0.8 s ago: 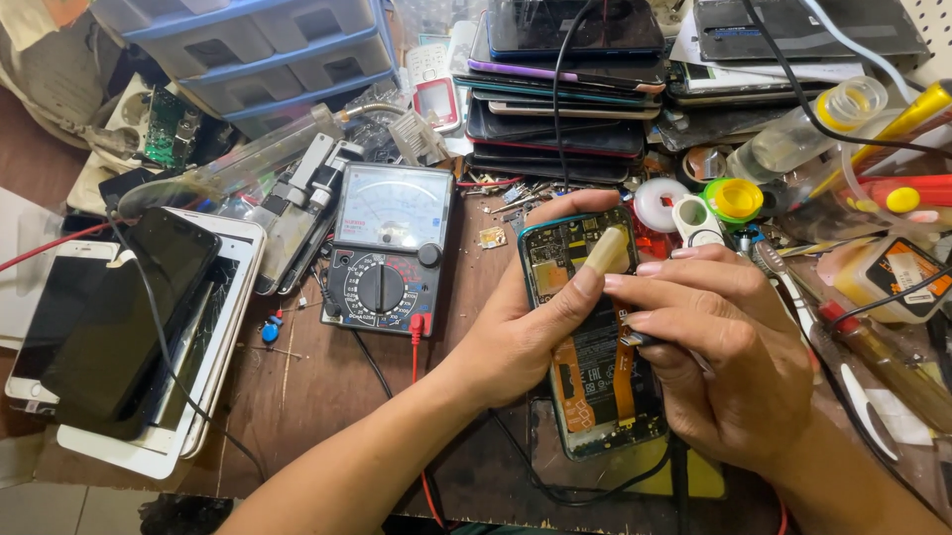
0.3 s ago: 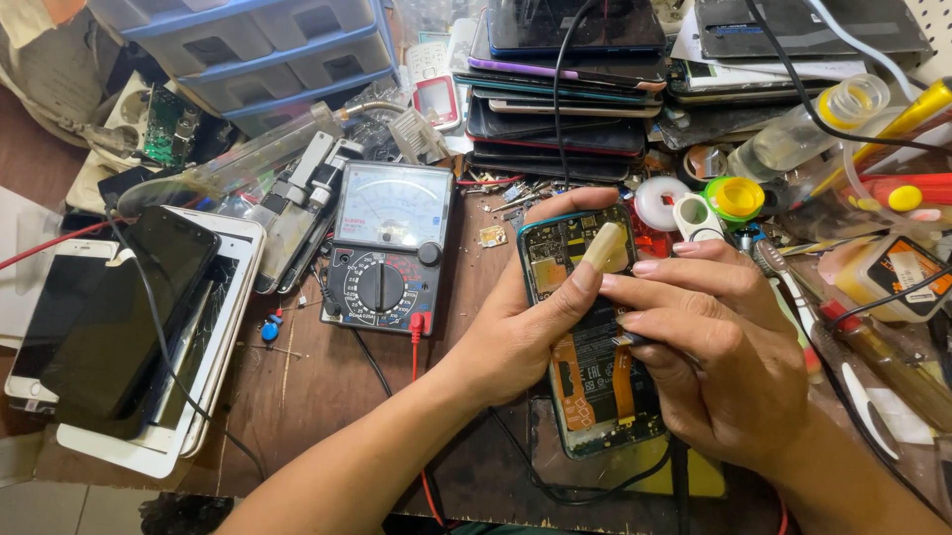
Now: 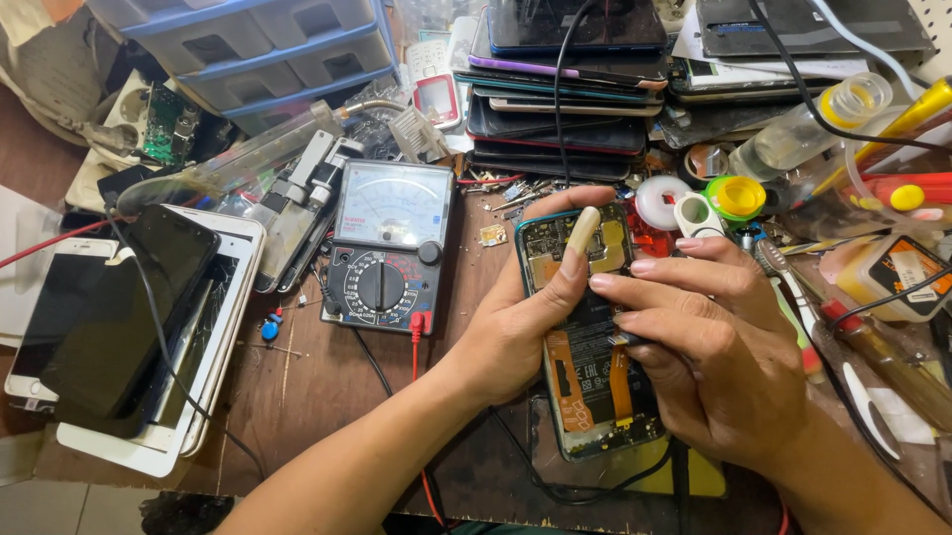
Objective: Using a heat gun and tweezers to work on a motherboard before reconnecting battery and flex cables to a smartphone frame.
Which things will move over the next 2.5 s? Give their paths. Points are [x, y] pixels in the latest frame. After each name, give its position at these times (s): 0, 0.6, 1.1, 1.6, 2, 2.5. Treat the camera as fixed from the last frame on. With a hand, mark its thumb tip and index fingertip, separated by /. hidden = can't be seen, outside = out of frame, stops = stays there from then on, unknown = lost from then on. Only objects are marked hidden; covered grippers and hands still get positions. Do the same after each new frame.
left hand: [581, 255]/[603, 201] [531, 242]/[601, 205] [533, 243]/[605, 207] [530, 240]/[598, 208] [532, 244]/[598, 206] [570, 247]/[596, 209]

